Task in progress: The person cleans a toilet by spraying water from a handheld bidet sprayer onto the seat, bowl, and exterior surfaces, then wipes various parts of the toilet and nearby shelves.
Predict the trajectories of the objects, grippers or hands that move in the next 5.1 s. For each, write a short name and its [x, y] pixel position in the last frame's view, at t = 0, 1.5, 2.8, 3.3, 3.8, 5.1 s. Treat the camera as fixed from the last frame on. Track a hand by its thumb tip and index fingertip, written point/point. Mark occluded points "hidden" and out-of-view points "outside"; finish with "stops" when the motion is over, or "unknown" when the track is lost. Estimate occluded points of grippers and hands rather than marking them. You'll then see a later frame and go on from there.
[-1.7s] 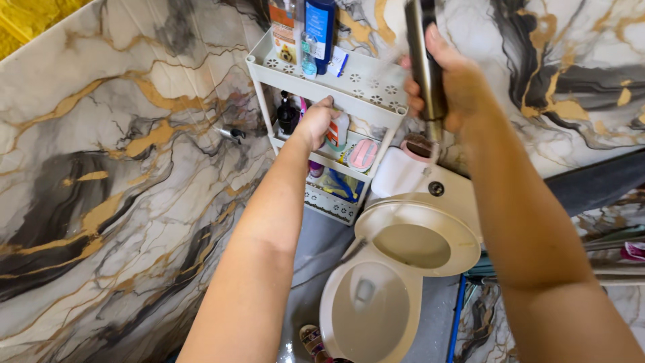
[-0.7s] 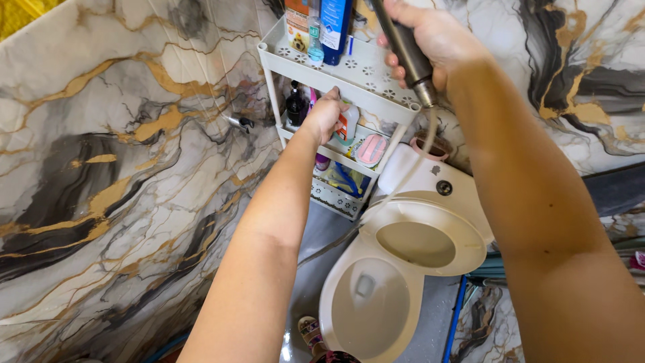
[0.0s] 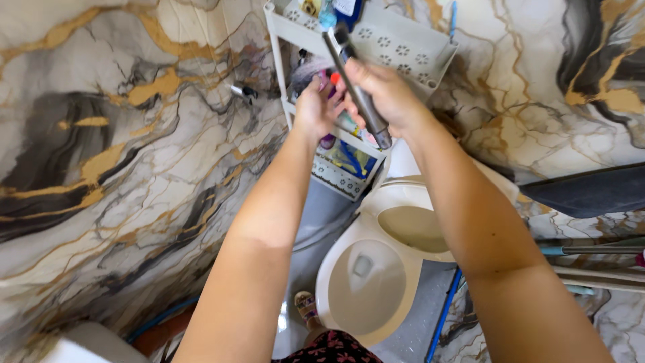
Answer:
metal handheld bidet sprayer: [358, 89] [293, 219] [370, 197] [355, 225] [327, 260] [519, 279]
flexible metal sprayer hose: [348, 217] [287, 277] [279, 353] outside outside [450, 354]
left hand: [317, 77]/[332, 77] [292, 267]/[284, 269] [282, 361]/outside outside outside outside
right hand: [358, 61]/[344, 86] [281, 216]/[289, 223] [371, 177]/[365, 194] [353, 204]/[349, 218] [332, 244]/[319, 253] [537, 273]/[513, 276]

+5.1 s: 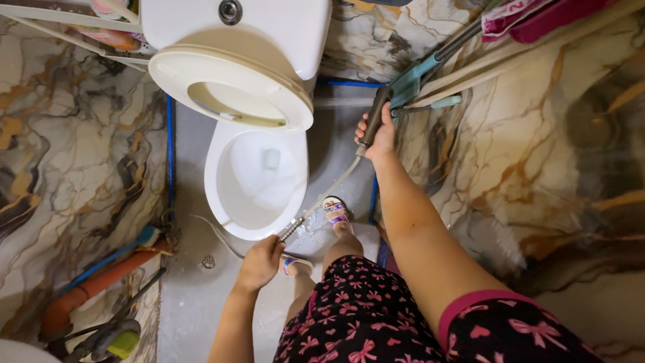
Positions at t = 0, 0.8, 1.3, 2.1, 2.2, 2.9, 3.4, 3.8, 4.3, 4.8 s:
metal handheld bidet sprayer: [374, 119] [378, 128] [366, 171] [344, 250] [331, 256] [130, 315] [99, 119] [168, 92] [162, 129] [154, 151]
flexible metal sprayer hose: [289, 230] [301, 245] [302, 277] [274, 359] outside outside [174, 342] [186, 307] [196, 316] [196, 327]
left hand: [281, 243]/[278, 245] [298, 253]/[290, 259] [303, 288]/[296, 294] outside outside outside [185, 356]/[179, 358] [195, 323]/[188, 322] [200, 331]/[198, 335] [201, 339]/[201, 343]
right hand: [391, 103]/[368, 118] [391, 115]/[373, 131] [376, 158]/[361, 174] [352, 233]/[339, 249] [338, 242]/[326, 258] [105, 311]/[136, 315] [48, 96]/[101, 120] [142, 65]/[164, 95] [141, 113]/[165, 136] [131, 137]/[156, 158]

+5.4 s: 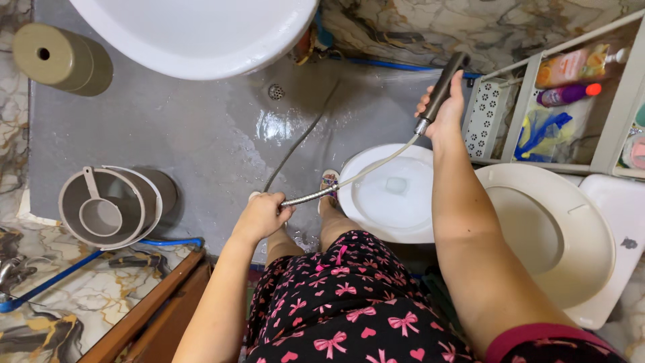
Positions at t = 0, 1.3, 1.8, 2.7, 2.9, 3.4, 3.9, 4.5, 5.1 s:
metal handheld bidet sprayer: [441, 91] [468, 136] [444, 123] [373, 93] [351, 107] [328, 113] [287, 122] [469, 79] [518, 127]
flexible metal sprayer hose: [299, 201] [316, 200] [297, 201] [282, 216] [279, 224] [267, 226] [263, 230] [295, 202] [328, 201]
left hand: [293, 208]/[281, 210] [308, 207]/[298, 206] [286, 207]/[279, 203] [271, 216]/[265, 215] [265, 228]/[262, 225] [256, 230]/[255, 227] [252, 236]/[248, 234] [286, 211]/[276, 207] [320, 210]/[313, 204]
right hand: [467, 70]/[435, 91] [491, 122]/[462, 133] [466, 108]/[439, 121] [382, 70]/[366, 98] [352, 89]/[345, 110] [327, 93]/[323, 116] [279, 121]/[291, 133] [492, 60]/[457, 84] [549, 107]/[512, 122]

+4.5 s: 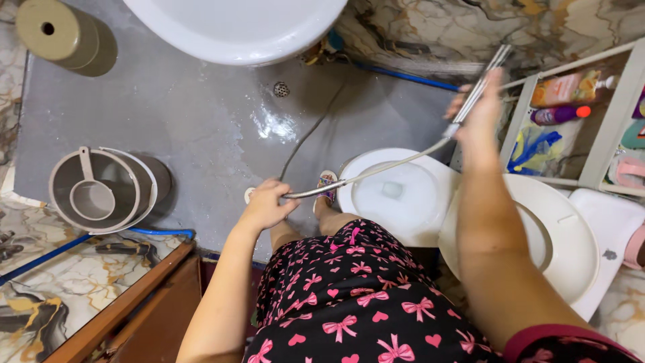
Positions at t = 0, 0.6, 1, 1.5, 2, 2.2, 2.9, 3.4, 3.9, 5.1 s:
metal handheld bidet sprayer: [479, 89] [517, 139] [466, 129] [437, 97] [487, 102] [472, 122] [341, 176] [278, 248] [379, 362] [364, 341]
flexible metal sprayer hose: [304, 194] [337, 195] [309, 202] [296, 212] [325, 200] [318, 207] [224, 230] [183, 245] [264, 283] [266, 292]
left hand: [296, 202]/[286, 198] [328, 203]/[321, 197] [300, 207]/[290, 206] [287, 217]/[279, 214] [318, 215]/[311, 206] [311, 219]/[303, 211] [209, 228]/[206, 220] [170, 236]/[173, 226] [248, 285]/[255, 271] [253, 294]/[251, 280]
right hand: [501, 72]/[467, 93] [546, 123]/[511, 135] [488, 114]/[460, 128] [459, 78]/[428, 100] [516, 74]/[489, 101] [496, 103]/[470, 121] [355, 163]/[334, 176] [284, 238]/[275, 244] outside/[375, 353] [382, 353]/[362, 335]

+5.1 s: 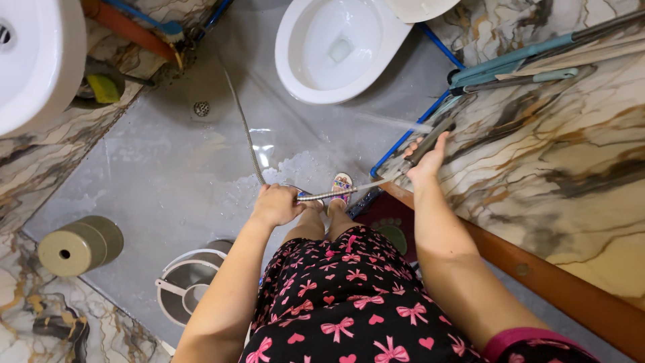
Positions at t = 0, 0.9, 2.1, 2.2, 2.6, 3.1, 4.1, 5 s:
metal handheld bidet sprayer: [428, 143] outside outside outside outside outside [191, 17] outside
flexible metal sprayer hose: [312, 198] [233, 178] [235, 95] [236, 89] [236, 114] [239, 124] [255, 167] [172, 216]
left hand: [304, 208]/[294, 203] [236, 198]/[225, 199] [231, 106]/[225, 116] [234, 101]/[227, 111] [231, 125]/[226, 132] [240, 136]/[235, 144] [247, 179]/[242, 179] [186, 227]/[192, 226]
right hand: [450, 131]/[422, 142] outside/[240, 1] outside outside outside outside outside/[193, 26] outside

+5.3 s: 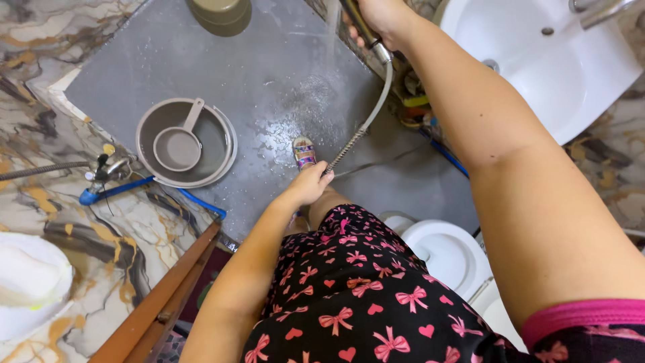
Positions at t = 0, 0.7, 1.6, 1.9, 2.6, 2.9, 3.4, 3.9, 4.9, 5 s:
metal handheld bidet sprayer: [361, 20] outside outside [351, 29] [330, 108] [345, 136] [434, 182] [518, 193] [541, 244] [544, 239]
flexible metal sprayer hose: [339, 157] [335, 74] [323, 102] [311, 145] [299, 193] [305, 209] [336, 217] [400, 229] [433, 236] [428, 235]
left hand: [332, 174]/[327, 172] [329, 88]/[323, 91] [311, 117]/[310, 114] [295, 157]/[291, 155] [283, 201]/[282, 193] [289, 213]/[289, 207] [323, 218]/[322, 207] [390, 233]/[382, 227] [427, 233]/[419, 229] [420, 233]/[413, 230]
right hand: outside/[347, 20] outside outside [338, 15]/[348, 41] [320, 105]/[331, 122] [337, 136]/[348, 152] [438, 173]/[424, 182] [541, 186]/[509, 190] [563, 245]/[536, 241] [569, 238]/[539, 236]

